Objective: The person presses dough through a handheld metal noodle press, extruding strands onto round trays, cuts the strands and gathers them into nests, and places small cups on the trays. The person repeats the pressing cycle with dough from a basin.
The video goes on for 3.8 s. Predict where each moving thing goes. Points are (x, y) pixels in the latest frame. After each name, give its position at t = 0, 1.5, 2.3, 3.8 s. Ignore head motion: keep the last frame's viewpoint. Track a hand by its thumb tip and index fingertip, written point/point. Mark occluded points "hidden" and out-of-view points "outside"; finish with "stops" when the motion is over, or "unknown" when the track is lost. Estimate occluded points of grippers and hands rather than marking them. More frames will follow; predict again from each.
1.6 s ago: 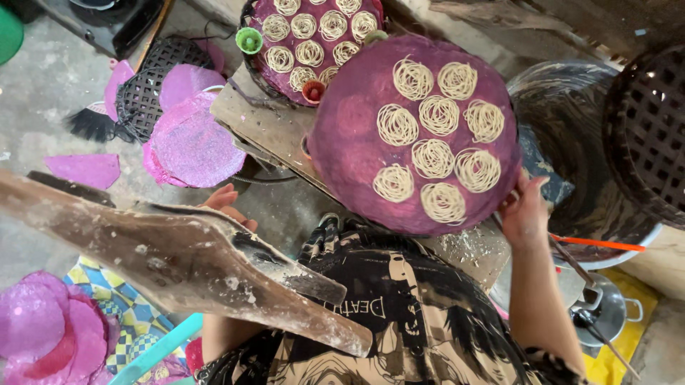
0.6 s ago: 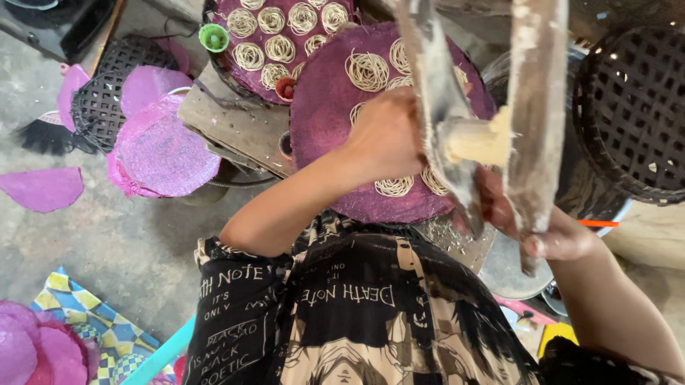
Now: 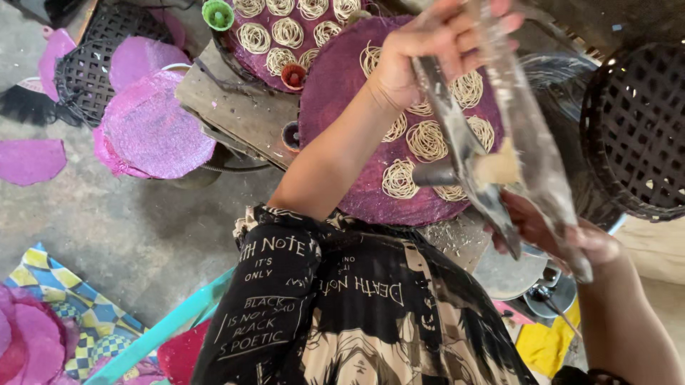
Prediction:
wooden press half with plunger: (530, 144) (564, 185) (412, 143) (426, 104)
wooden press half with metal barrel: (467, 160) (490, 189) (382, 165) (389, 122)
left hand: (443, 42)/outside (450, 17)/(477, 67) (276, 26)/(331, 25) unknown
right hand: (576, 238)/(499, 197) (560, 293)/(508, 235) (472, 204)/(432, 203) (482, 165)/(455, 164)

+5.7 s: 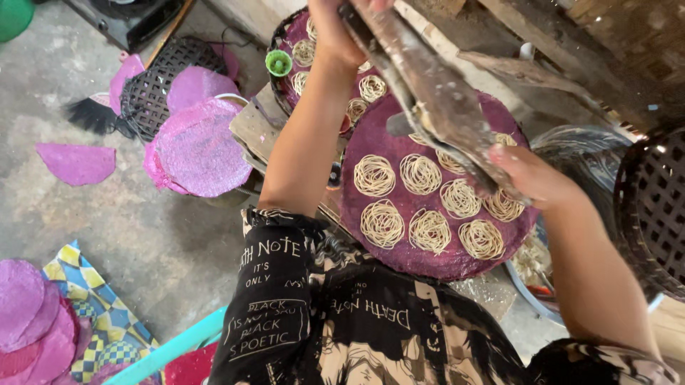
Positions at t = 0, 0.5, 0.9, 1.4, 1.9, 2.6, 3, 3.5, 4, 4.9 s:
wooden press half with plunger: (441, 96) (423, 93) (428, 104) (422, 127) (534, 148) (467, 343) (441, 301) (419, 287) (417, 287) hidden
wooden press half with metal barrel: (417, 112) (408, 109) (413, 118) (410, 135) (498, 146) (465, 332) (455, 295) (435, 283) (432, 282) hidden
right hand: (494, 149)/(474, 163) (478, 150)/(471, 165) (481, 160)/(470, 160) (463, 172)/(457, 166) (524, 231)/(506, 215) outside (463, 347)/(484, 337) (456, 343)/(476, 332) (452, 333)/(476, 321) (519, 284)/(526, 276)

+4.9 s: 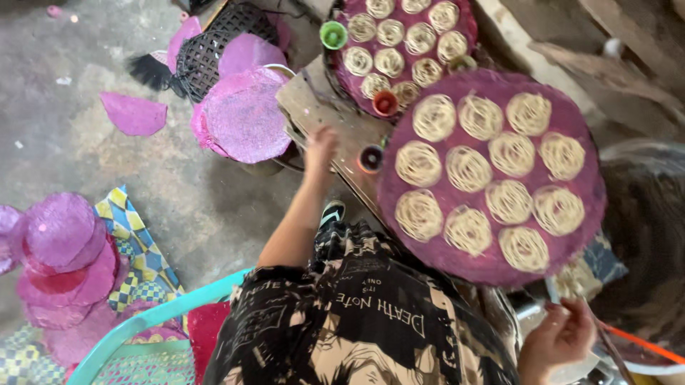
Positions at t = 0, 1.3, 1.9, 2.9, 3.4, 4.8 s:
small dark grey cup: (370, 159) (428, 145) (393, 195) hidden hidden (378, 181)
small orange cup: hidden hidden (354, 108) (512, 259) (472, 269) (483, 265)
small yellow cup: hidden hidden (372, 124) (447, 180) (437, 165) (577, 181)
small bright pink cup: hidden hidden (379, 131) hidden hidden (480, 78)
left hand: (333, 128)/(330, 121) (430, 172)/(448, 103) (365, 142)/(355, 71) (455, 217)/(498, 139) (457, 207)/(493, 130) (484, 100)/(497, 31)
right hand: (560, 312)/(570, 305) (402, 158)/(452, 98) (380, 210)/(392, 171) (483, 264)/(525, 226) (449, 275)/(489, 237) (557, 215)/(609, 202)

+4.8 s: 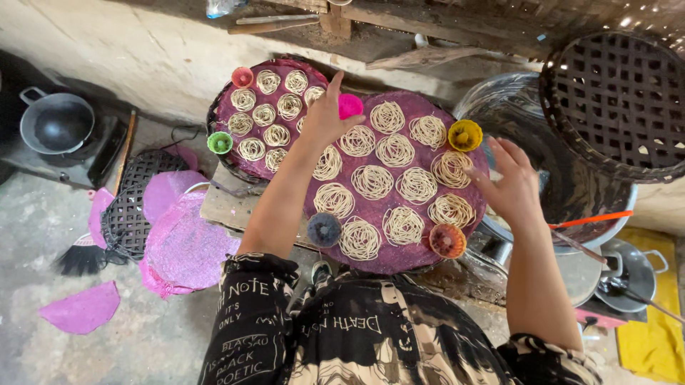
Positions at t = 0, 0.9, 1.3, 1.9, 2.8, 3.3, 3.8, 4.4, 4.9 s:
purple lined tray of noodle nests: (394, 182) (392, 183) (394, 167) (238, 70) (279, 110) stops
small dark grey cup: (323, 229) (323, 229) (319, 232) (256, 148) (297, 162) (291, 167) stops
small orange cup: (447, 241) (447, 241) (453, 228) (324, 48) (340, 93) (335, 101) stops
small yellow cup: (464, 135) (464, 135) (464, 106) (384, 81) (281, 48) (277, 58) stops
small bright pink cup: (349, 107) (343, 114) (330, 98) (145, 55) (220, 106) (218, 117) stops
left hand: (363, 120)/(337, 71) (301, 182)/(306, 171) (295, 181)/(300, 167) (197, 139)/(193, 126) (259, 148)/(252, 147) (258, 148)/(251, 147) (238, 187)/(247, 179) (198, 236)/(186, 227) (193, 264)/(182, 257)
right hand: (468, 170)/(493, 138) (488, 227)/(470, 222) (518, 200)/(486, 189) (602, 206)/(558, 191) (644, 245)/(593, 230) (618, 249)/(574, 230) (640, 177)/(627, 173) (654, 136)/(640, 126) (641, 138)/(630, 138)

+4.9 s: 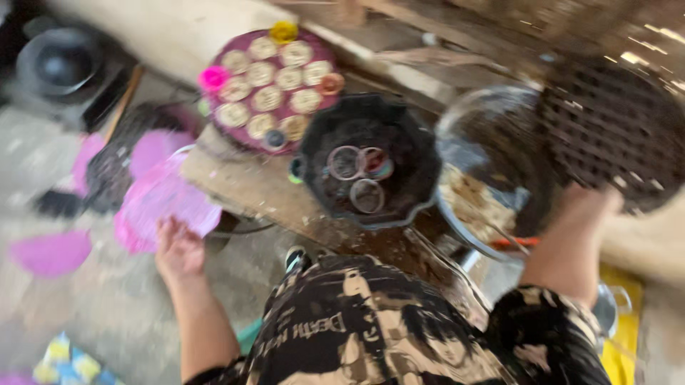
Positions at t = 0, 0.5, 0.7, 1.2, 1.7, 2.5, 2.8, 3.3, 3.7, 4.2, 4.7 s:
dark woven bamboo tray: (612, 130) (608, 140) (609, 140) (611, 136) (633, 109) (398, 157) (407, 150) (390, 152) (372, 154) (344, 157) (441, 222)
round purple mesh liner: (169, 205) (169, 205) (169, 205) (169, 205) (169, 205) (169, 205) (169, 205) (169, 205) (166, 199) (83, 122) (346, 142)
left hand: (161, 218)/(152, 209) (151, 215)/(149, 205) (153, 211)/(150, 201) (170, 195)/(167, 185) (179, 194)/(174, 186) (166, 250)/(155, 245) (225, 253)/(219, 242) (240, 227)/(241, 227) (203, 213)/(203, 207) (169, 154)/(164, 131) (407, 207)/(427, 191)
right hand: (616, 174)/(608, 173) (609, 184)/(598, 188) (605, 183)/(598, 186) (606, 184)/(604, 186) (631, 165)/(634, 162) (460, 182)/(484, 153) (430, 213)/(423, 165) unknown

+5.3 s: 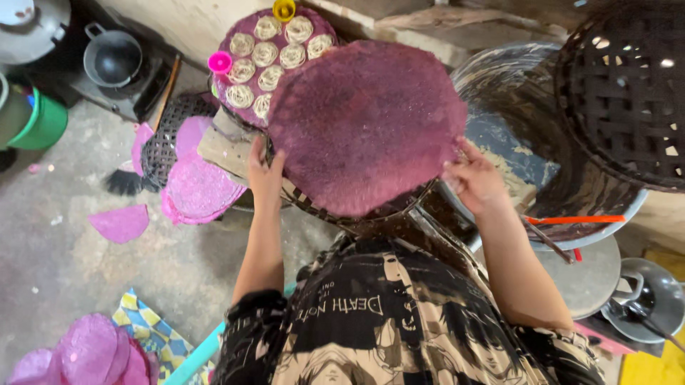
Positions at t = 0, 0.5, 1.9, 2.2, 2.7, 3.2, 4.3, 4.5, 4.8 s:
wooden press half with plunger: (433, 237) (433, 237) (539, 163) (622, 126) (677, 222) (500, 143) (412, 182) (414, 176) (418, 178)
wooden press half with metal barrel: (446, 235) (446, 235) (505, 169) (549, 131) (463, 142) (327, 101) (251, 125) (252, 121) (261, 126)
long metal spoon: (546, 240) (546, 240) (546, 240) (546, 240) (546, 240) (546, 240) (516, 219) (496, 221) (515, 209)
left hand: (282, 147)/(257, 132) (276, 139)/(253, 119) (466, 197)/(502, 138) (491, 152)/(497, 135) (444, 157)/(440, 141) (385, 134)/(390, 106) (297, 170)/(316, 136) (300, 170)/(316, 133) (307, 169)/(313, 110)
right hand: (450, 165)/(454, 138) (450, 198)/(469, 162) (516, 263)/(500, 244) (584, 138)/(628, 100) outside (487, 212)/(506, 193) (480, 235)/(481, 233) (497, 235)/(499, 231) (486, 227)/(487, 224)

